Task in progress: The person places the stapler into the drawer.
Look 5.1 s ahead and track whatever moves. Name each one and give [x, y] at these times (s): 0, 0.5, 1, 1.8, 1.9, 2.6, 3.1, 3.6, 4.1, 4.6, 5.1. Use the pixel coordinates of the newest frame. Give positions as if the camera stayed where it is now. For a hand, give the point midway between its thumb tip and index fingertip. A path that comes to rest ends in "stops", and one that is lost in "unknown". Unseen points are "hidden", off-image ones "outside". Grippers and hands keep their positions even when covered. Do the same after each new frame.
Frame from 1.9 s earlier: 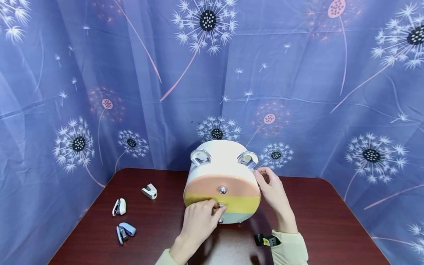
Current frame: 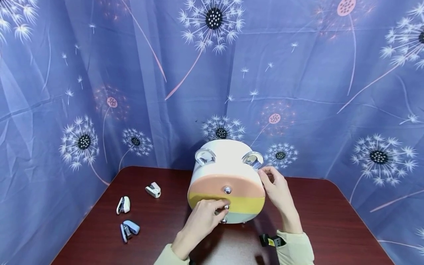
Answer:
yellow drawer: [226, 204] [227, 205] [227, 213] [227, 221] [227, 222] [226, 226] stops
left hand: [232, 208] [231, 214] [230, 230] [229, 247] [229, 249] [230, 257] [181, 231] [151, 230] [139, 230] [131, 232] [134, 229]

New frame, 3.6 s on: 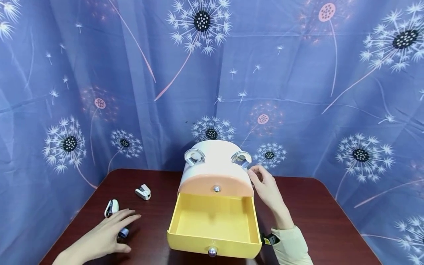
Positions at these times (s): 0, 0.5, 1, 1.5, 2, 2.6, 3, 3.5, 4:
blue mini stapler: [123, 233] [123, 233] [116, 234] [117, 228] [133, 214] [160, 201] [187, 199] [212, 208] [229, 221]
left hand: [140, 233] [128, 233] [119, 236] [122, 232] [140, 218] [165, 205] [192, 202] [216, 211] [230, 222]

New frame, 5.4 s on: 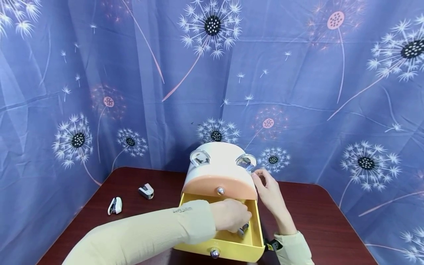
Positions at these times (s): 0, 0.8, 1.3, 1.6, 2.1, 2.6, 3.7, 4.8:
cream white mini stapler: [115, 205] [115, 205] [115, 205] [115, 205] [115, 205] [117, 206] [120, 201] [124, 191]
left hand: [242, 224] [240, 215] [186, 208] [152, 195] [127, 195] [117, 201] [121, 203] [125, 189]

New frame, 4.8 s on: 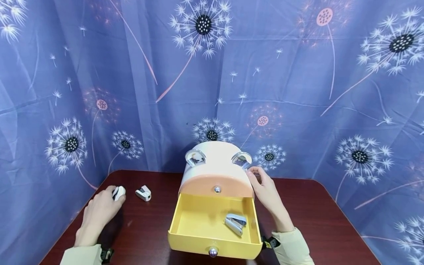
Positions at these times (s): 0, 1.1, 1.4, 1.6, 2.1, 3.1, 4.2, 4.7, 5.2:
cream white mini stapler: [119, 194] [185, 189] [207, 206] [215, 210] [218, 216] [211, 220] stops
left hand: [121, 192] [191, 187] [214, 204] [220, 210] [221, 219] [214, 222] [202, 198] [171, 188] [152, 183]

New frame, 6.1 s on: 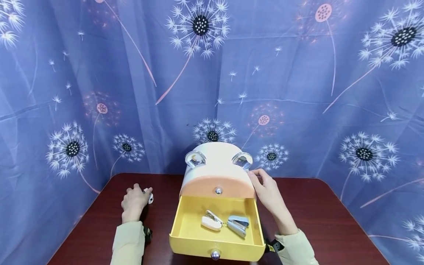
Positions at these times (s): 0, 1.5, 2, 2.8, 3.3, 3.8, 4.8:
pale pink mini stapler: [148, 196] [141, 194] [128, 181] [156, 184] [188, 212] [200, 227] [200, 231]
left hand: [145, 188] [141, 194] [128, 180] [162, 179] [195, 213] [211, 230] [211, 233]

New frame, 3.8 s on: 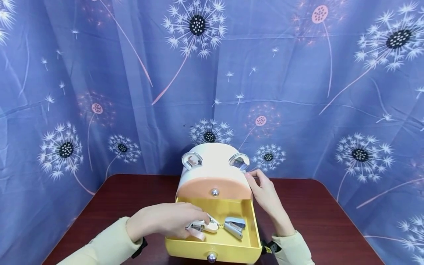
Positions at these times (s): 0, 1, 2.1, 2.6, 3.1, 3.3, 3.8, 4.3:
yellow drawer: [213, 230] [213, 230] [213, 230] [213, 228] [214, 228] [214, 226] [214, 218] [215, 212]
left hand: [207, 233] [207, 235] [210, 262] [212, 262] [213, 261] [215, 256] [214, 239] [216, 226]

